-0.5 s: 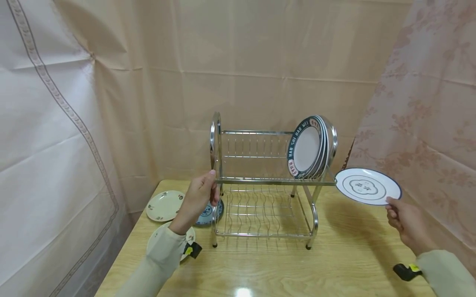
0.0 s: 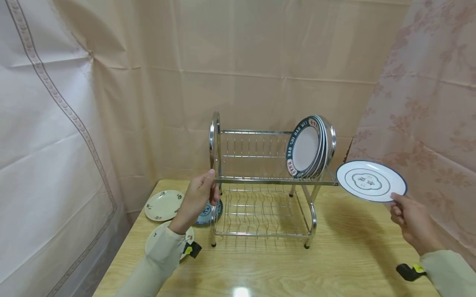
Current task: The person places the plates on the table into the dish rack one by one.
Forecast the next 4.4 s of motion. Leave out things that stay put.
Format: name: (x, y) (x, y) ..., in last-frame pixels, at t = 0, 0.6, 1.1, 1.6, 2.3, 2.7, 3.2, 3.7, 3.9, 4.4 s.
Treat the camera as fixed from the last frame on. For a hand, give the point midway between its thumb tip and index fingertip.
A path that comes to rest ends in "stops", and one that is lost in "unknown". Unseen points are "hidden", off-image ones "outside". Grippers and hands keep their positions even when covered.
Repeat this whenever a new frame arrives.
white plate with thin blue rim and central emblem: (371, 181) (378, 172) (386, 161) (392, 149) (388, 139) (384, 134) (370, 134) (349, 134) (341, 135) (333, 136)
right hand: (390, 195) (400, 187) (410, 180) (419, 173) (415, 163) (417, 163) (401, 163) (383, 165) (374, 163) (365, 163)

